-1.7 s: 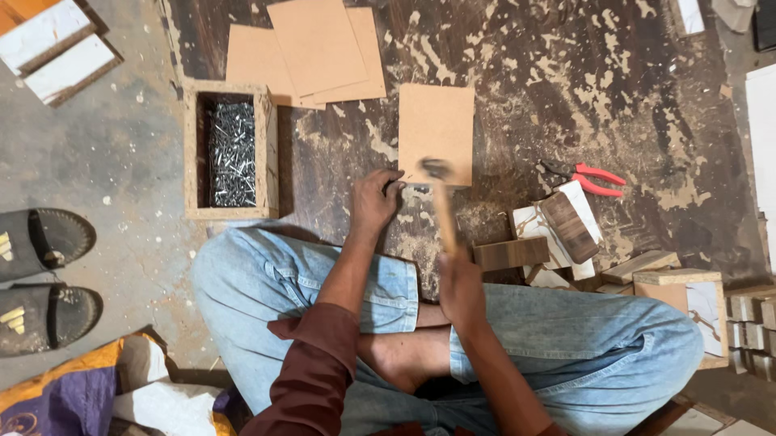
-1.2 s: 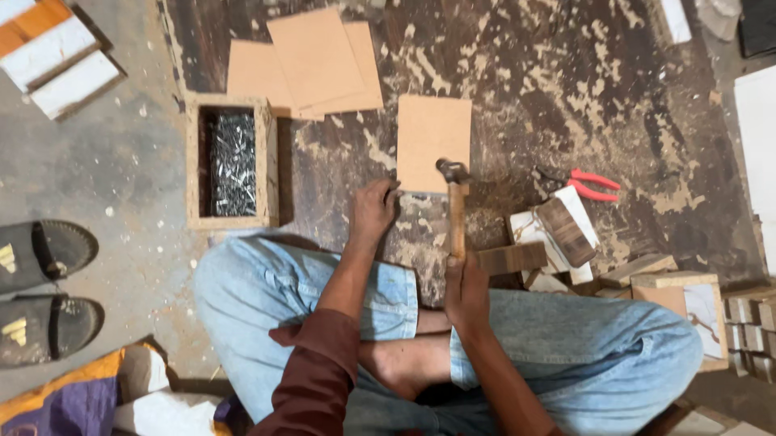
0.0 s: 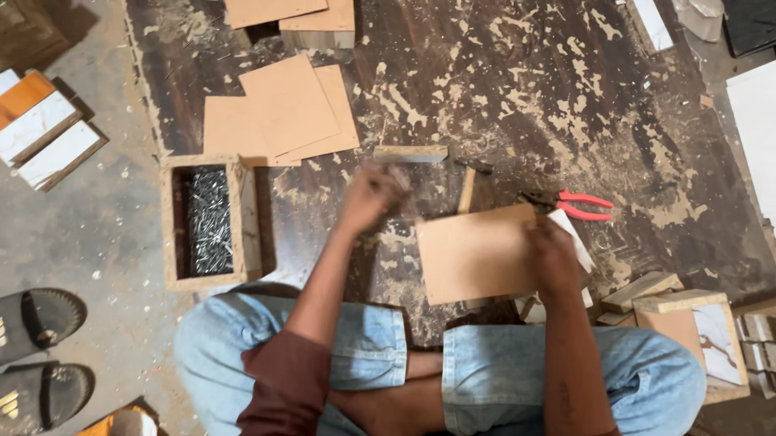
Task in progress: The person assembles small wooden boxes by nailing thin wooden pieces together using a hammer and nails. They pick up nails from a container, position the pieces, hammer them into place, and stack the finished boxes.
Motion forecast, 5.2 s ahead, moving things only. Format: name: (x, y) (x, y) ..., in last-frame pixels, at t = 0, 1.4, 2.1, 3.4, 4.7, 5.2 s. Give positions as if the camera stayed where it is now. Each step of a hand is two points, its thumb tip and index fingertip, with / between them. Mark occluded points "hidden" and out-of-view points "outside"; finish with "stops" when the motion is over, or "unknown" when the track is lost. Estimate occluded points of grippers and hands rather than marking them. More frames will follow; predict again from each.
tan box panel: (479, 254) (409, 185) (406, 187) (397, 183) stops
white laminated wood strip: (411, 154) (406, 238) (392, 241) (401, 233) (395, 236) (395, 236)
left hand: (402, 180)/(406, 171) (378, 244)/(375, 223) (364, 227)/(367, 226) (365, 237)/(370, 226) (208, 217)/(209, 211) (238, 210)/(232, 191)
right hand: (528, 225)/(524, 222) (445, 228)/(450, 200) (440, 231)/(439, 209) (433, 231)/(435, 218) (430, 230)/(432, 236) (440, 242)/(432, 229)

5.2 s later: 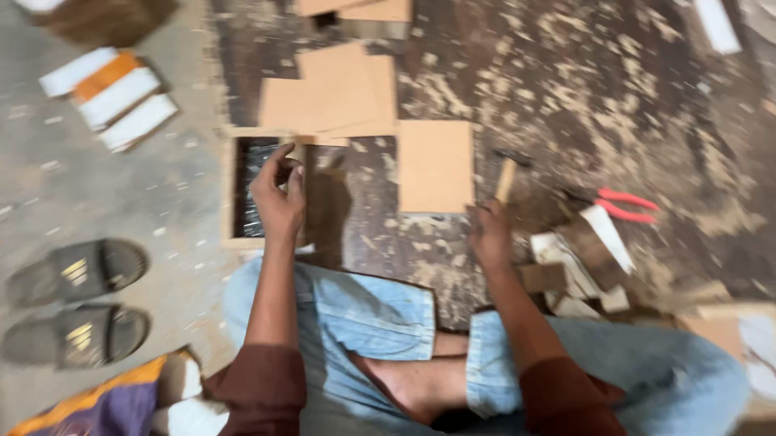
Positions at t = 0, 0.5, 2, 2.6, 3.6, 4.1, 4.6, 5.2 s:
wooden-handled hammer: (504, 184) (504, 184) (486, 242) (479, 238) (455, 250) (451, 255) (454, 255) (459, 249)
left hand: (295, 172)/(292, 153) (463, 202)/(471, 198) (465, 206)/(473, 181) (449, 216)/(461, 172) (255, 195)/(254, 191) (256, 190)/(248, 192) (256, 182)/(252, 176) (405, 211)/(412, 208)
right hand: (477, 223)/(470, 209) (479, 209)/(478, 204) (485, 280)/(481, 283) (478, 282)/(475, 280) (452, 290)/(450, 297) (447, 293)/(446, 298) (448, 291)/(448, 292) (451, 286)/(450, 291)

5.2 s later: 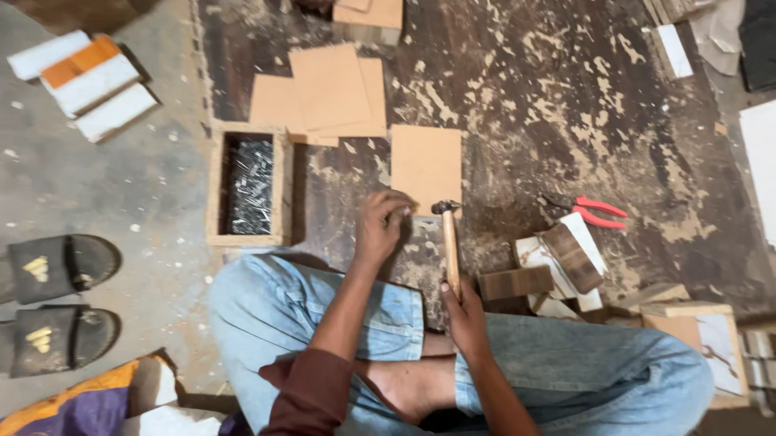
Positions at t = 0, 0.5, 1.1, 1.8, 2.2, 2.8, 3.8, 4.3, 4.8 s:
wooden-handled hammer: (451, 248) (444, 244) (429, 243) (448, 246) (443, 247) (447, 245) (465, 220) (495, 209) (495, 209)
tan box panel: (426, 170) (427, 169) (425, 170) (424, 171) (426, 172) (426, 172) (428, 174) (438, 193) (442, 218)
white laminated wood strip: (426, 219) (425, 218) (423, 219) (419, 220) (423, 221) (421, 221) (428, 222) (447, 185) (446, 211)
brown wood-grain block: (515, 283) (515, 283) (515, 283) (515, 283) (515, 283) (515, 283) (515, 283) (522, 282) (493, 234)
left hand: (402, 209)/(409, 206) (400, 212)/(408, 197) (398, 209)/(401, 185) (388, 218)/(390, 201) (393, 221)/(394, 207) (391, 219)/(394, 210) (405, 225)/(399, 203) (411, 172)/(412, 172) (419, 198)/(414, 195)
right hand: (444, 285)/(442, 289) (447, 281)/(438, 285) (437, 283)/(441, 279) (448, 283)/(444, 286) (445, 281)/(440, 289) (445, 286)/(446, 277) (462, 255)/(468, 259) (499, 278)/(505, 260) (492, 231)/(507, 220)

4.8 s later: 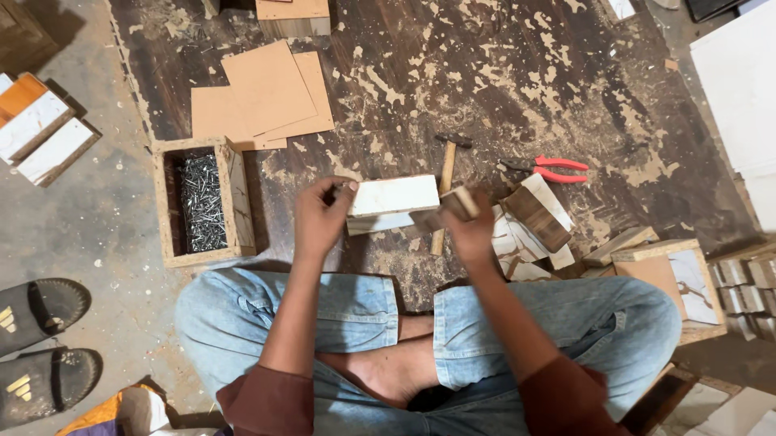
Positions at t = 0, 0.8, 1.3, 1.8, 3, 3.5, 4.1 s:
tan box panel: (392, 202) (389, 188) (395, 180) (385, 184) (381, 188) (373, 193) (365, 201)
white laminated wood strip: (393, 195) (436, 200) (419, 191) (399, 182) (387, 192) (379, 197) (369, 206)
brown wood-grain block: (449, 210) (496, 203) (480, 201) (481, 198) (426, 194) hidden hidden
left hand: (354, 188)/(352, 185) (355, 192)/(350, 182) (450, 185)/(457, 170) (398, 187)/(416, 142) (412, 215)/(408, 169) (405, 220)/(400, 172) (396, 222)/(390, 179)
right hand: (441, 207)/(455, 194) (483, 197)/(494, 188) (474, 197)/(489, 183) (468, 194)/(479, 183) (401, 212)/(404, 179) (401, 214)/(399, 188) (382, 217)/(386, 198)

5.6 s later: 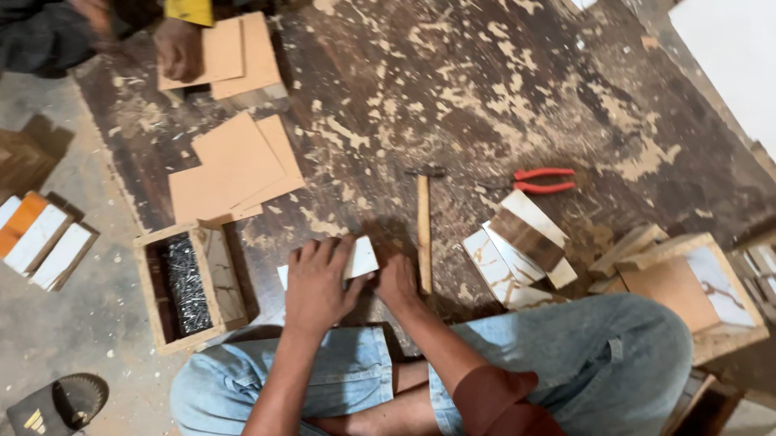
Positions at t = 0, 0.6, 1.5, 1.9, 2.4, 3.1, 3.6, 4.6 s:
wooden-handled hammer: (424, 226) (424, 226) (424, 226) (424, 226) (424, 226) (424, 226) (424, 226) (421, 266)
tan box panel: (330, 259) (340, 263) (323, 260) (312, 263) (313, 265) (307, 266) (310, 264) (304, 268)
white laminated wood strip: (336, 263) (348, 263) (327, 269) (318, 273) (317, 274) (313, 275) (315, 272) (308, 276)
left hand: (367, 274)/(349, 234) (377, 274)/(358, 233) (289, 283)/(249, 262) (169, 294)/(176, 293) (167, 296)/(167, 288) (332, 275)/(335, 265) (354, 274)/(354, 265) (352, 274)/(340, 250)
right hand: (367, 262)/(366, 244) (376, 266)/(376, 242) (373, 277)/(359, 259) (362, 279)/(355, 262) (365, 283)/(354, 263) (370, 277)/(364, 262) (378, 274)/(363, 256) (422, 318)/(419, 291)

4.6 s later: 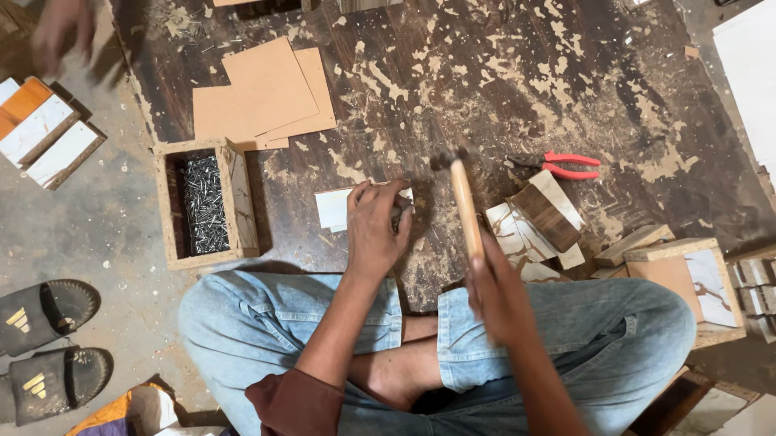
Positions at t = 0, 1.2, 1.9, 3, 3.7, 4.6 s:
wooden-handled hammer: (467, 216) (449, 245) (455, 179) (455, 179) (475, 218) (457, 247)
tan box panel: (361, 194) (358, 192) (384, 190) (393, 189) (362, 196) (359, 199)
white laminated wood strip: (364, 202) (360, 201) (385, 199) (397, 193) (364, 203) (361, 206)
left hand: (406, 209)/(404, 181) (403, 210)/(398, 178) (422, 204)/(424, 177) (430, 210)/(422, 165) (405, 219)/(395, 172) (399, 222)/(391, 177)
right hand: (475, 259)/(469, 236) (460, 295)/(468, 254) (415, 204)/(407, 173) (410, 218)/(412, 167) (479, 262)/(482, 234) (465, 296)/(475, 254)

